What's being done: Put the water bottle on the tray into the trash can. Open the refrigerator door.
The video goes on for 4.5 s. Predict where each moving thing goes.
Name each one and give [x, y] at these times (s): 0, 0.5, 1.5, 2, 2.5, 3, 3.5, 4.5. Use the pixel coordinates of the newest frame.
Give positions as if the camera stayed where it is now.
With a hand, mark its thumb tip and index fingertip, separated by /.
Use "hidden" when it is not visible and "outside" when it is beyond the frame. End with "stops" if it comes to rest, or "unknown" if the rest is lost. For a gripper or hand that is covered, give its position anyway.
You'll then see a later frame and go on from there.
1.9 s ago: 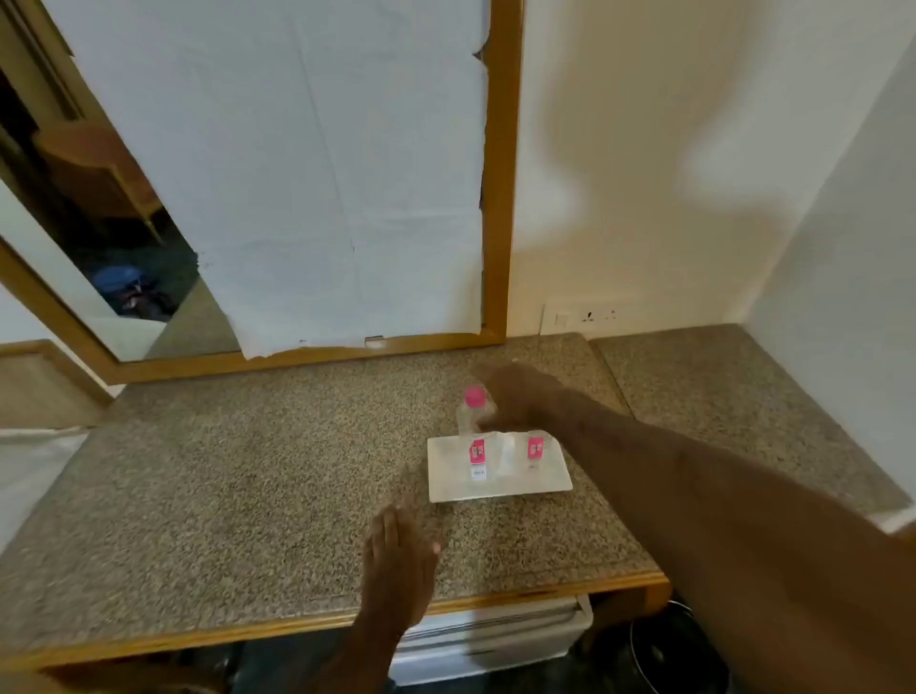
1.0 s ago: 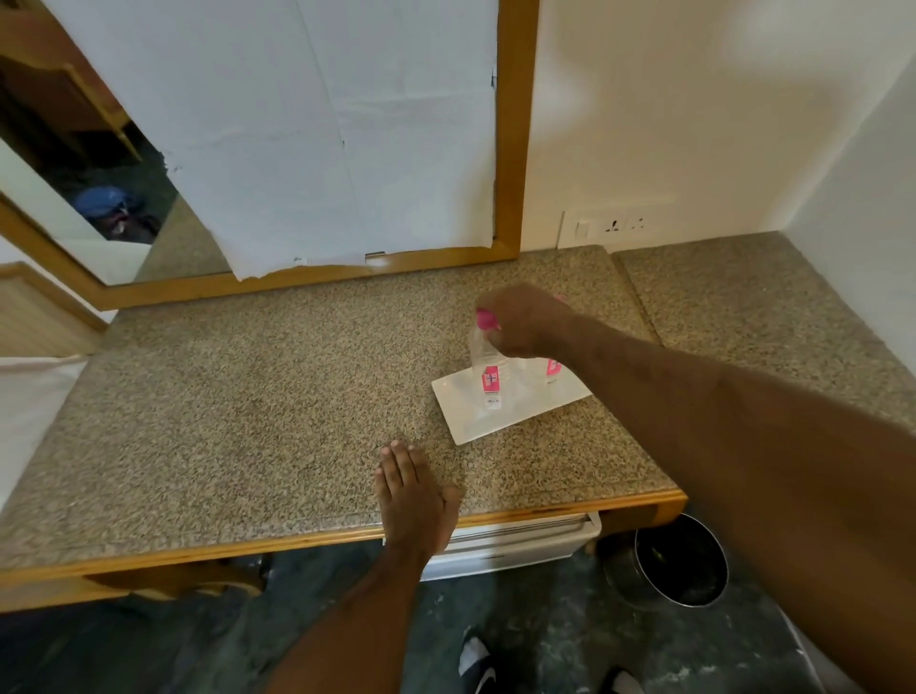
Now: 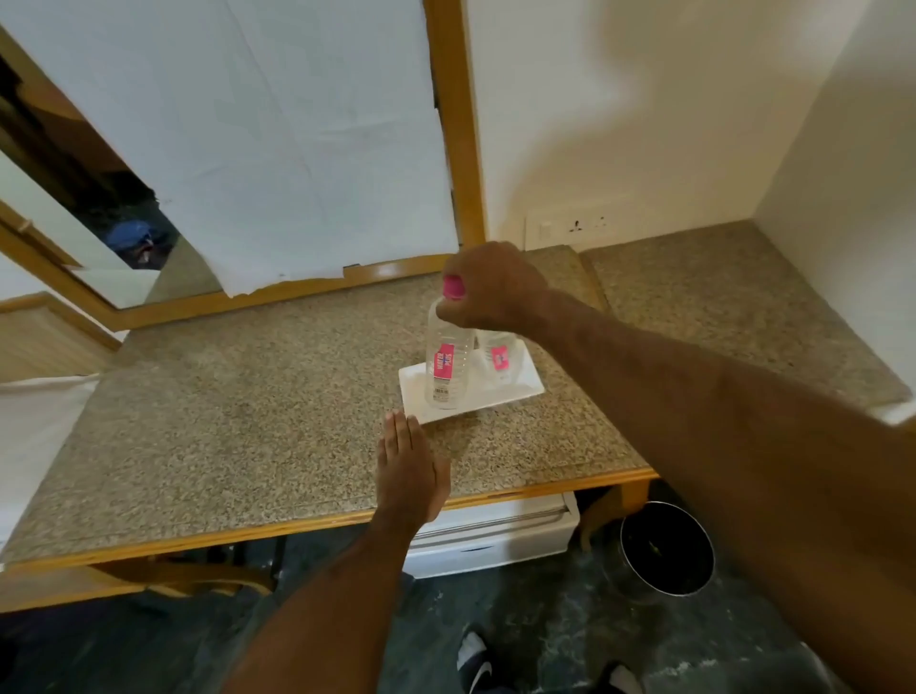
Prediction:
clear water bottle with pink cap: [448, 348] [641, 391] [646, 556] [645, 536] stops
white mini fridge door: [490, 542] [490, 542] [490, 542] [490, 542] [490, 538] [496, 538] [495, 537] [508, 574]
left hand: [443, 458]/[413, 419] [594, 445]/[573, 402] [636, 409]/[615, 374] [562, 521]/[555, 477] [426, 565]/[411, 534] [430, 564]/[413, 539] [417, 571]/[412, 538] [424, 591]/[409, 572]
right hand: [449, 304]/[464, 301] [673, 351]/[694, 341] [683, 526]/[681, 517] [571, 557]/[574, 547] [468, 555]/[476, 535] [459, 550]/[465, 530] [464, 553]/[468, 531] [481, 601]/[479, 575]

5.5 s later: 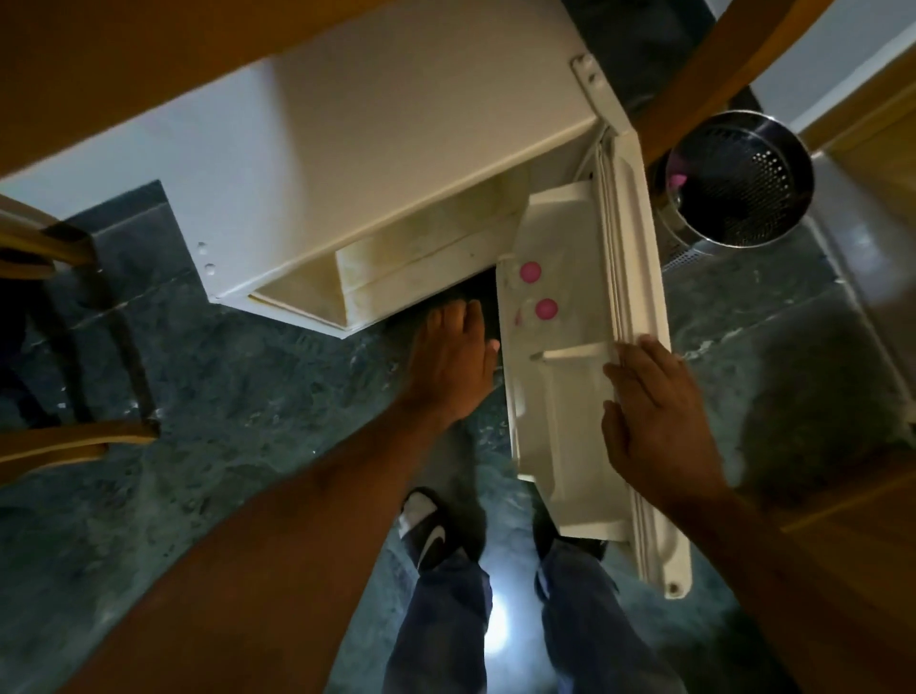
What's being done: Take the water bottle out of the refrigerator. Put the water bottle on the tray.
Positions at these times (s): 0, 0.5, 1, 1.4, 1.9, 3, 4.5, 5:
white mini fridge door: [608, 365] [682, 350] [699, 341] [699, 341] [699, 341] [666, 365] [415, 255] hidden
clear water bottle with pink cap: [527, 278] [527, 278] [538, 288] [547, 296] [535, 286] [495, 368] [323, 322] [224, 201]
clear water bottle with pink cap: [541, 313] [541, 313] [541, 313] [572, 315] [596, 307] [717, 297] [446, 287] [491, 82]
left hand: [493, 342]/[469, 305] [530, 311]/[537, 271] [543, 299]/[573, 272] [541, 299]/[556, 286] [545, 287]/[554, 264] [521, 377]/[501, 357] [261, 312]/[240, 306] unknown
right hand: [612, 407]/[613, 368] [675, 390]/[676, 354] [547, 338]/[603, 312] [566, 317]/[584, 301] [599, 307]/[616, 258] [731, 296]/[691, 266] [451, 287]/[412, 251] unknown

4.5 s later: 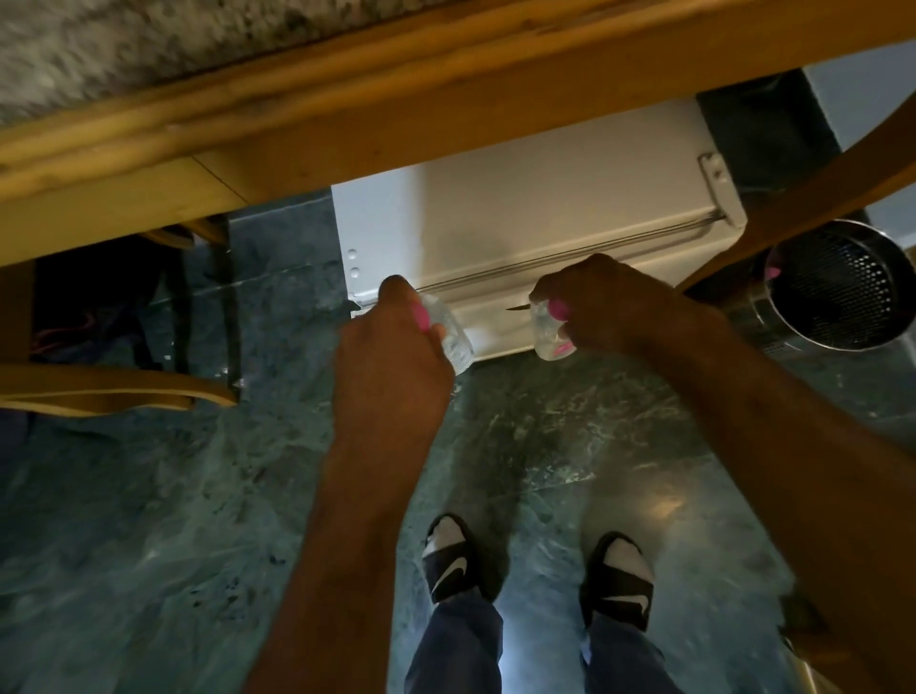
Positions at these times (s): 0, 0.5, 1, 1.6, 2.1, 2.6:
white mini fridge door: [544, 296] [847, 380] hidden hidden hidden hidden
clear water bottle with pink cap: [552, 328] [915, 167] hidden hidden hidden hidden
right hand: [566, 329]/[536, 292] outside unknown

